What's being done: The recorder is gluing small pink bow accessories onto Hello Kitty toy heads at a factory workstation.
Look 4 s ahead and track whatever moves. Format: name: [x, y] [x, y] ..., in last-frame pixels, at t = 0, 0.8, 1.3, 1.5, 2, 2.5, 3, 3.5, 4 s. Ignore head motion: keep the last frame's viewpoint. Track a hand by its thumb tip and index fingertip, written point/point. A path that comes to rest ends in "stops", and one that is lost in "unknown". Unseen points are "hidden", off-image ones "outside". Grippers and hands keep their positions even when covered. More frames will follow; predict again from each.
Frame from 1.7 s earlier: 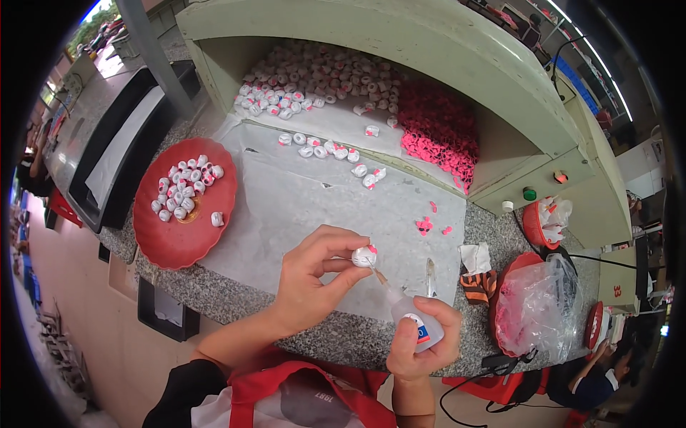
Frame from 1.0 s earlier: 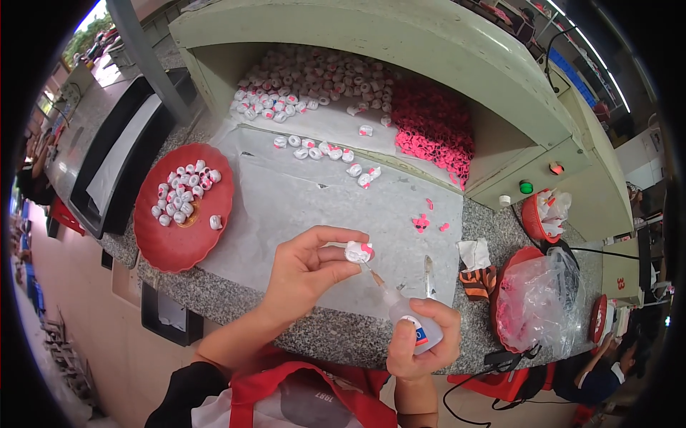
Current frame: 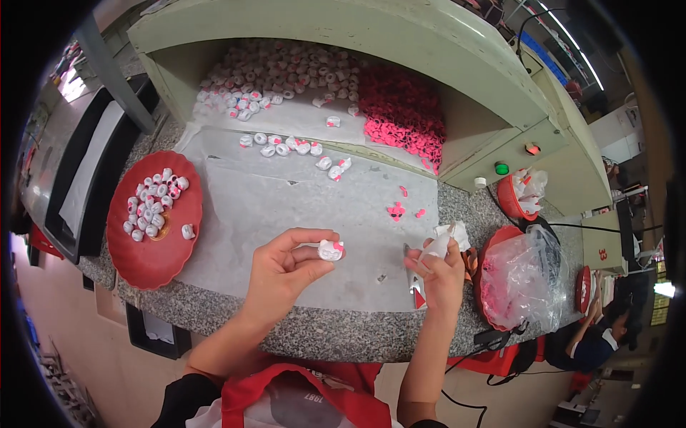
clear glue bottle with nozzle: [435, 250] [426, 258] [390, 272] [391, 277] [389, 277] [378, 280] [337, 263] [381, 274] [403, 318]
white Hello Kitty toy head: [331, 250] [346, 245] [348, 257] [348, 254] [349, 255] [340, 265] [273, 243] [189, 213] [189, 213]
white Hello Kitty toy head: [268, 151] [268, 151] [268, 151] [268, 151] [268, 151] [268, 151] [268, 151] [293, 190] [337, 253]
small pink accessory: hidden [394, 247] [348, 268] [350, 267] [341, 265] [332, 263] [270, 244] [224, 228] [191, 216]
left hand: [329, 266]/[329, 236] [344, 260]/[344, 233] [340, 270]/[347, 240] [340, 266]/[350, 242] [343, 263]/[349, 241] [327, 279]/[329, 253] [260, 249]/[259, 232] [272, 157]/[269, 143] [334, 270]/[333, 236]
right hand: [432, 244]/[429, 238] [395, 247]/[399, 240] [353, 266]/[363, 261] [355, 269]/[365, 259] [358, 266]/[364, 259] [341, 273]/[353, 253] [307, 261]/[318, 252] [357, 277]/[375, 251] [391, 315]/[406, 290]

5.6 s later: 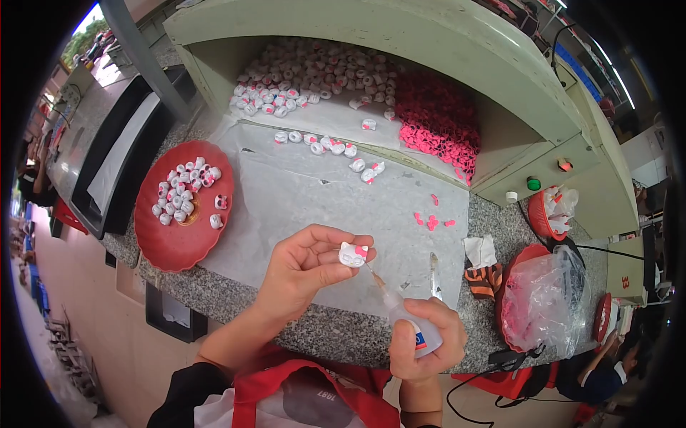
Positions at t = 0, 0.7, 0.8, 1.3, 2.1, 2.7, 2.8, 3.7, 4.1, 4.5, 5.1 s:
clear glue bottle with nozzle: [413, 325] [432, 221] [428, 219] [420, 281] [412, 288] [401, 289] [397, 294] [387, 269] [419, 286] [427, 315] [410, 323]
white Hello Kitty toy head: hidden [341, 252] [344, 252] [377, 270] [383, 271] [363, 267] [367, 273] [237, 236] [199, 223] stops
white Hello Kitty toy head: [281, 137] [281, 137] [281, 137] [281, 137] [281, 137] [281, 137] [281, 137] [281, 137] [296, 144] [357, 258] [358, 256]
small pink accessory: [418, 218] [418, 219] [410, 228] [371, 271] [369, 269] [367, 267] [371, 271] hidden hidden hidden hidden
right hand: [400, 322]/[412, 301] [424, 222]/[435, 214] [421, 221]/[432, 215] [385, 274]/[393, 268] [381, 278]/[387, 267] [374, 273]/[382, 262] [372, 275]/[382, 263] [353, 265]/[361, 255] [392, 281]/[412, 261] [412, 311]/[432, 290] [393, 319]/[411, 299]

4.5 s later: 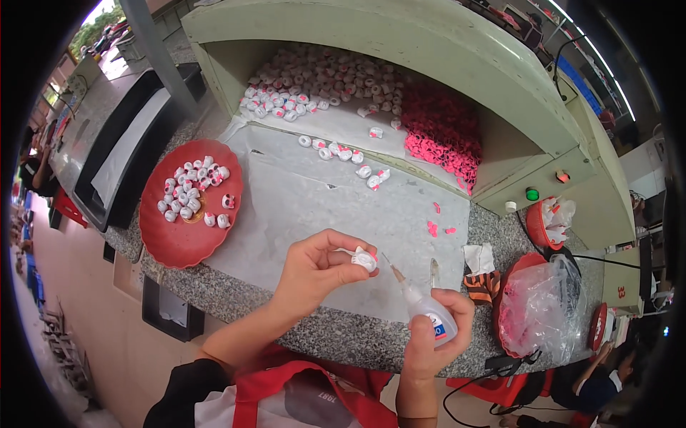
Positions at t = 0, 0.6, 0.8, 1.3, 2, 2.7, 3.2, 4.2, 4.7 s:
clear glue bottle with nozzle: [429, 316] [413, 323] [409, 322] [410, 323] [419, 327] [448, 207] [462, 257] [427, 292] [423, 292]
white Hello Kitty toy head: [363, 260] [364, 258] [365, 259] [365, 259] [366, 258] [355, 256] [380, 260] [382, 266] [384, 268]
small pink accessory: [436, 208] [436, 208] [436, 208] [436, 208] [436, 208] [436, 210] [441, 242] [381, 273] [388, 276]
left hand: [359, 270]/[366, 242] [362, 274]/[364, 240] [361, 274]/[366, 242] [358, 273]/[366, 244] [360, 274]/[363, 239] [351, 272]/[356, 239] [372, 277]/[379, 243] [372, 278]/[382, 252] [378, 279]/[390, 259]
right hand: [415, 311]/[434, 292] [397, 319]/[414, 300] [393, 316]/[411, 297] [395, 318]/[410, 302] [405, 321]/[419, 305] [440, 215]/[446, 212] [434, 250]/[437, 237] [389, 279]/[397, 273] [387, 282]/[396, 269]

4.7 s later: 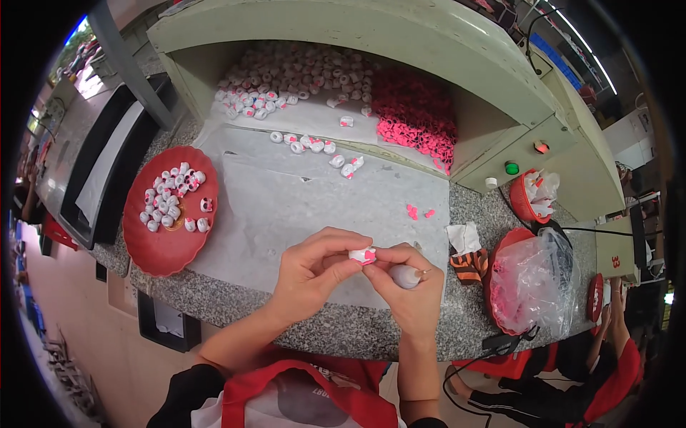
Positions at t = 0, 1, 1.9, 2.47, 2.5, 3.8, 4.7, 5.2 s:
clear glue bottle with nozzle: [405, 276] [401, 282] [365, 272] [299, 308] [298, 316] [321, 326] [357, 307] [372, 307]
white Hello Kitty toy head: [362, 255] [362, 260] [324, 257] [169, 212] [171, 212] [185, 239] stops
white Hello Kitty toy head: [275, 136] [275, 136] [275, 136] [275, 136] [275, 136] [259, 175] [292, 242] [320, 244]
small pink accessory: [366, 262] [367, 255] hidden hidden hidden hidden [186, 240] [186, 240]
left hand: [357, 267]/[366, 245] [346, 260]/[347, 232] [314, 267]/[320, 247] [175, 221]/[169, 211] [172, 220]/[166, 212] [272, 182]/[262, 165] [306, 259]/[301, 231] [321, 261]/[321, 235]
right hand: [367, 269]/[375, 254] [360, 276]/[374, 256] [329, 265]/[336, 249] [283, 303]/[290, 293] [283, 312]/[289, 304] [300, 320]/[304, 304] [339, 305]/[358, 281] [359, 301]/[371, 281]

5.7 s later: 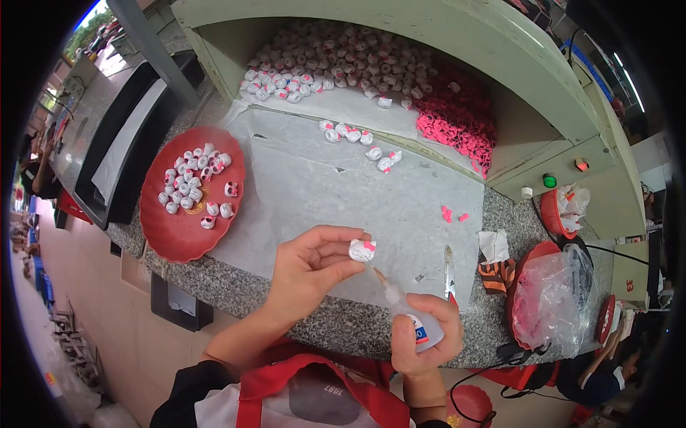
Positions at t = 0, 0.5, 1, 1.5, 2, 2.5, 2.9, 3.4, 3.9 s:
clear glue bottle with nozzle: [414, 321] [421, 320] [454, 276] [452, 211] [451, 278] [430, 279] [441, 285] [434, 284] [425, 293]
white Hello Kitty toy head: [362, 250] [372, 249] [381, 245] [407, 254] [387, 242] [389, 263] [441, 265] [451, 293] [433, 278]
small pink accessory: [444, 211] [444, 211] [444, 211] [428, 228] [405, 254] [383, 263] [385, 263] [388, 262] [391, 262]
left hand: [357, 267]/[358, 232] [359, 265]/[361, 233] [356, 263]/[355, 230] [378, 267]/[379, 238] [376, 258]/[380, 229] [377, 280]/[386, 245] [397, 267]/[406, 244] [400, 261]/[404, 244] [375, 256]/[379, 233]
right hand: [398, 317]/[412, 297] [406, 316]/[420, 299] [441, 276]/[447, 260] [444, 215]/[453, 207] [410, 265]/[417, 256] [388, 270]/[402, 263] [406, 275]/[415, 262] [417, 280]/[422, 269] [403, 281]/[415, 267]

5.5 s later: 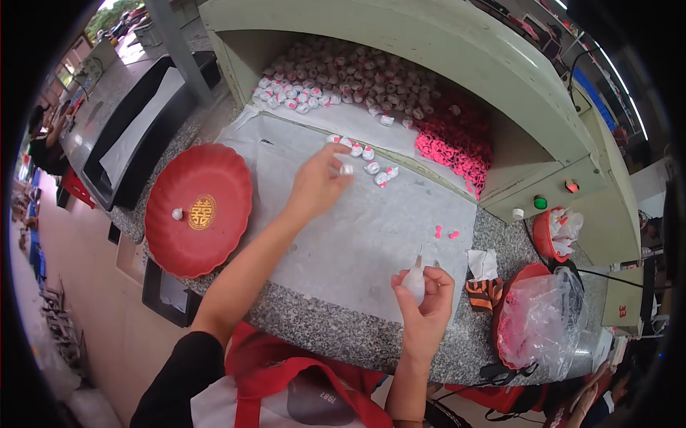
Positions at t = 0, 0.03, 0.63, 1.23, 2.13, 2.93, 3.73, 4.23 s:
clear glue bottle with nozzle: [414, 285] [418, 284] [404, 335] [401, 334] [408, 337] [434, 286] [440, 285] [433, 269]
white Hello Kitty toy head: [346, 169] [353, 185] [354, 257] [358, 255] hidden [357, 245] [364, 250] [351, 245]
small pink accessory: [438, 231] [438, 231] [438, 231] [438, 231] [438, 231] [438, 231] [400, 260] [400, 256]
left hand: [344, 178]/[341, 158] [353, 195]/[353, 174] [357, 270]/[360, 242] [355, 270]/[363, 246] unknown
right hand: [397, 290]/[421, 266] [402, 291]/[424, 268] [387, 327]/[412, 309] [388, 326]/[408, 309] [392, 328]/[413, 312] [423, 287]/[431, 272] [412, 260]/[415, 253] [409, 263]/[413, 258]

